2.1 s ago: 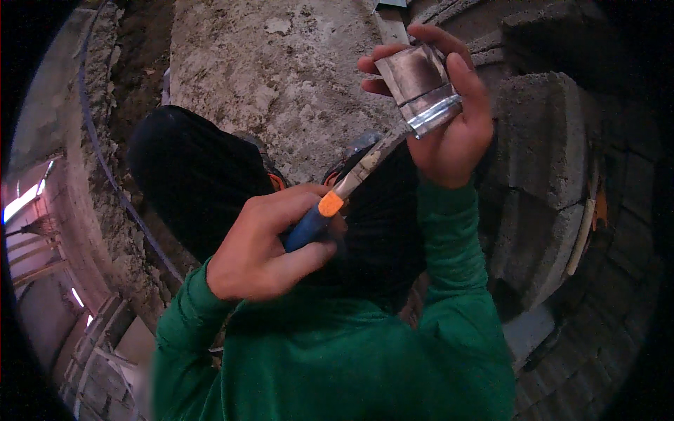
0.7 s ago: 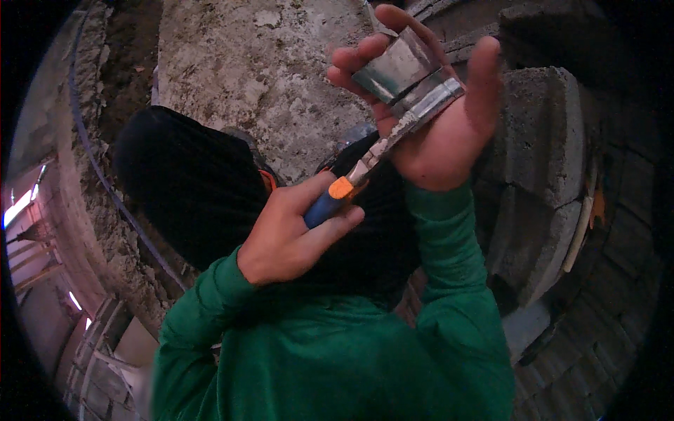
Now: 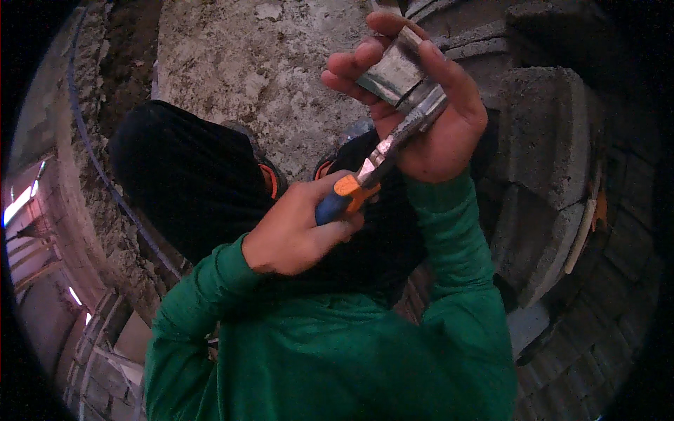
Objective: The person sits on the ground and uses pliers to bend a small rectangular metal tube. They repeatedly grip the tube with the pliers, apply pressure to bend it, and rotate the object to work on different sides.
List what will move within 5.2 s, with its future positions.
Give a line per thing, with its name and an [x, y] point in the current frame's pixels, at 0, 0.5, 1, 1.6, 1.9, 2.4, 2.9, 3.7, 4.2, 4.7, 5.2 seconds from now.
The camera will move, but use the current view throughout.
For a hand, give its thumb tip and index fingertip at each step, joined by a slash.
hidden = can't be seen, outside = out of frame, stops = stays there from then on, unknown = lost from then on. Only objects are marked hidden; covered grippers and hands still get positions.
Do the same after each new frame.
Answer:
pliers with blue and orange handles: [358, 181] [365, 172] [355, 168] [348, 172] [360, 178] [368, 182] [368, 181] [355, 168] [251, 158] [310, 84] [271, 99]
small bent metal piece: [404, 77] [413, 72] [421, 77] [421, 74] [412, 75] [409, 77] [407, 80] [394, 67] [410, 98] [352, 128] [366, 71]
left hand: [358, 228]/[368, 198] [368, 205]/[364, 180] [360, 202]/[347, 199] [352, 208]/[336, 205] [366, 222]/[352, 220] [379, 224]/[358, 231] [377, 223]/[363, 232] [365, 203]/[358, 203] [278, 196]/[277, 188] [315, 137]/[306, 105] [290, 158]/[301, 152]
right hand: [441, 46]/[377, 19] [470, 39]/[405, 9] [471, 50]/[415, 23] [476, 45]/[414, 23] [466, 46]/[405, 25] [460, 46]/[394, 26] [455, 44]/[390, 27] [433, 34]/[349, 18] [354, 96]/[353, 58] [321, 164]/[304, 109] [386, 55]/[362, 64]

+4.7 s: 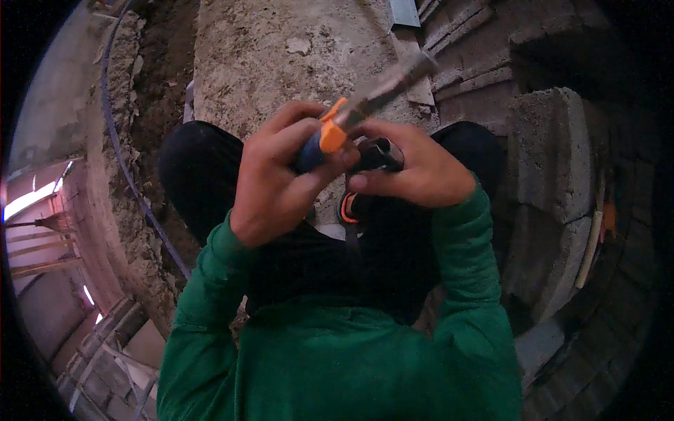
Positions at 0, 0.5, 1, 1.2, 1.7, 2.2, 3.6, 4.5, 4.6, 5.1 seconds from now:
pliers with blue and orange handles: [343, 118] [312, 128] [338, 198] [333, 196] [352, 195] [350, 194] [346, 209] [336, 171] [337, 172] [271, 148]
small bent metal piece: [377, 156] [389, 107] [401, 106] [401, 106] [424, 120] [421, 123] [433, 146] [397, 87] [397, 87] [419, 93]
left hand: [347, 162]/[340, 135] [327, 177]/[335, 174] [321, 264]/[351, 263] [316, 250]/[343, 254] [338, 231]/[335, 247] [341, 226]/[361, 226] [354, 240]/[357, 228] [339, 206]/[350, 191] [339, 206]/[355, 200] [299, 189]/[297, 155]
right hand: [351, 185]/[338, 139] [404, 93]/[386, 101] [415, 90]/[398, 98] [421, 91]/[400, 92] [455, 74]/[404, 46] [454, 78]/[389, 54] [477, 79]/[410, 58] [416, 76]/[396, 69] [416, 75]/[395, 70] [413, 105]/[411, 74]

